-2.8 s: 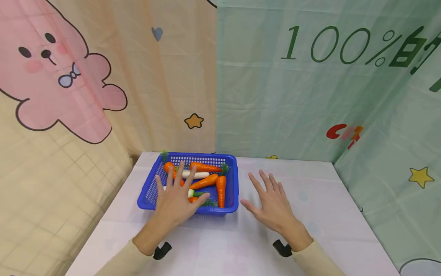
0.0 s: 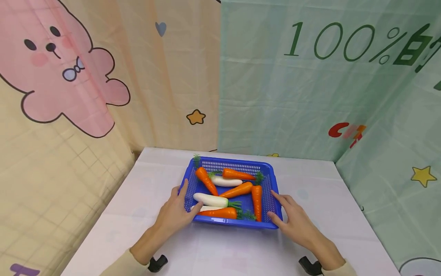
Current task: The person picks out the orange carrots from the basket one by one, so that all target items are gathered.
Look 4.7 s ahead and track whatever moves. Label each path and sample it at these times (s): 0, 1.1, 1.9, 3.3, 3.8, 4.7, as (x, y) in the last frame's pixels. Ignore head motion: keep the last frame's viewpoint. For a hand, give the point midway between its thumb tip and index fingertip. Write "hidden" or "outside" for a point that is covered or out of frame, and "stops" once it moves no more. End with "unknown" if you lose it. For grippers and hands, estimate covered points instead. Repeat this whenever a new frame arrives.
orange toy carrot: (238, 175) (238, 175) (235, 175) (251, 156) (276, 160) (295, 178)
left hand: (191, 192) (197, 185) stops
right hand: (268, 203) (247, 181) (229, 178) (248, 157) (273, 160) (292, 179)

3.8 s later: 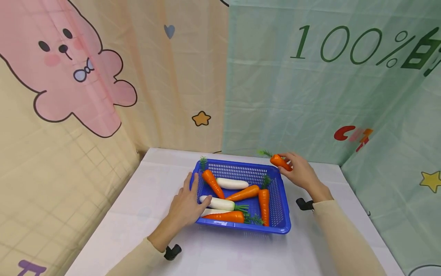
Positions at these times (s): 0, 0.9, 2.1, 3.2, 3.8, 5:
orange toy carrot: (281, 163) (300, 181) (302, 184) stops
orange toy carrot: (212, 183) (212, 183) (212, 183) (212, 183) (211, 183) (230, 171)
right hand: (278, 163) (297, 182) (282, 170) (209, 175) (203, 177) (222, 170)

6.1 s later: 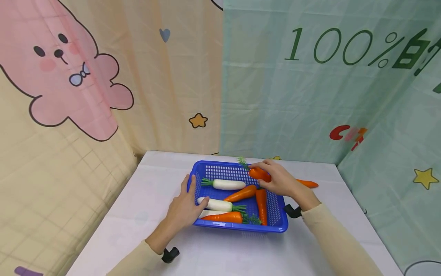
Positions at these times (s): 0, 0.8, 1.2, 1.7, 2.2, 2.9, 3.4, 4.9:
orange toy carrot: (261, 175) (282, 176) (290, 178) (297, 181) (299, 185) (300, 193) stops
right hand: (252, 175) (275, 176) (284, 177) (293, 181) (297, 188) (297, 194) stops

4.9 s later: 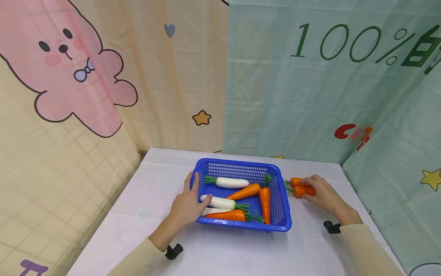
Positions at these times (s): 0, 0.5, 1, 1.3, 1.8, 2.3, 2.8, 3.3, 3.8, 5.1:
orange toy carrot: (305, 191) (317, 195) stops
orange toy carrot: (229, 215) (229, 215) (229, 215) (229, 215) (229, 215) (229, 215) (227, 216) (227, 215) (226, 212) (236, 197)
right hand: (300, 192) (291, 184) (272, 185) (259, 190) (241, 204) (234, 215) (231, 217) (231, 217) (231, 213) (242, 193)

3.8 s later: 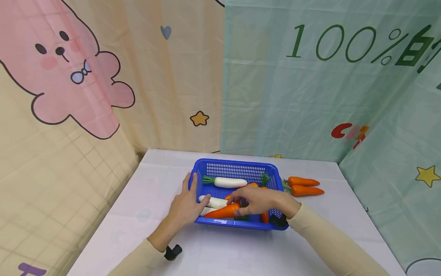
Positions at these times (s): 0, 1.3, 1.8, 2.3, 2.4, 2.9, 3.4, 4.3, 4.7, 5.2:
orange toy carrot: (225, 212) (234, 197) (244, 185) (254, 176) (256, 175) (271, 169) (290, 164) (303, 174) (306, 182) (311, 192)
right hand: (230, 212) (240, 192) (251, 179) (265, 167) (267, 166) (283, 159) (297, 156) (300, 170) (300, 181) (300, 192)

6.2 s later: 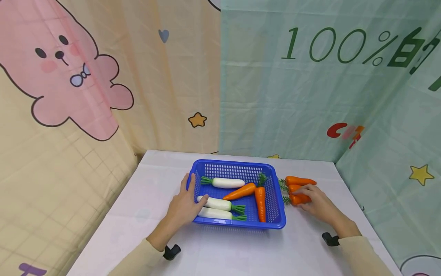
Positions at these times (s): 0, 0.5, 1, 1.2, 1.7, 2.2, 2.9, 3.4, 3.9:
orange toy carrot: (260, 202) (260, 202) (260, 202) (260, 202) (260, 202) (260, 202) (257, 205) (249, 207) (248, 209)
orange toy carrot: (241, 191) (241, 191) (241, 191) (241, 191) (241, 191) (241, 191) (235, 191) (221, 194) (220, 194)
right hand: (295, 203) (295, 200) (286, 190) (280, 189) (266, 190) (255, 195) (248, 203) (237, 201) (234, 202)

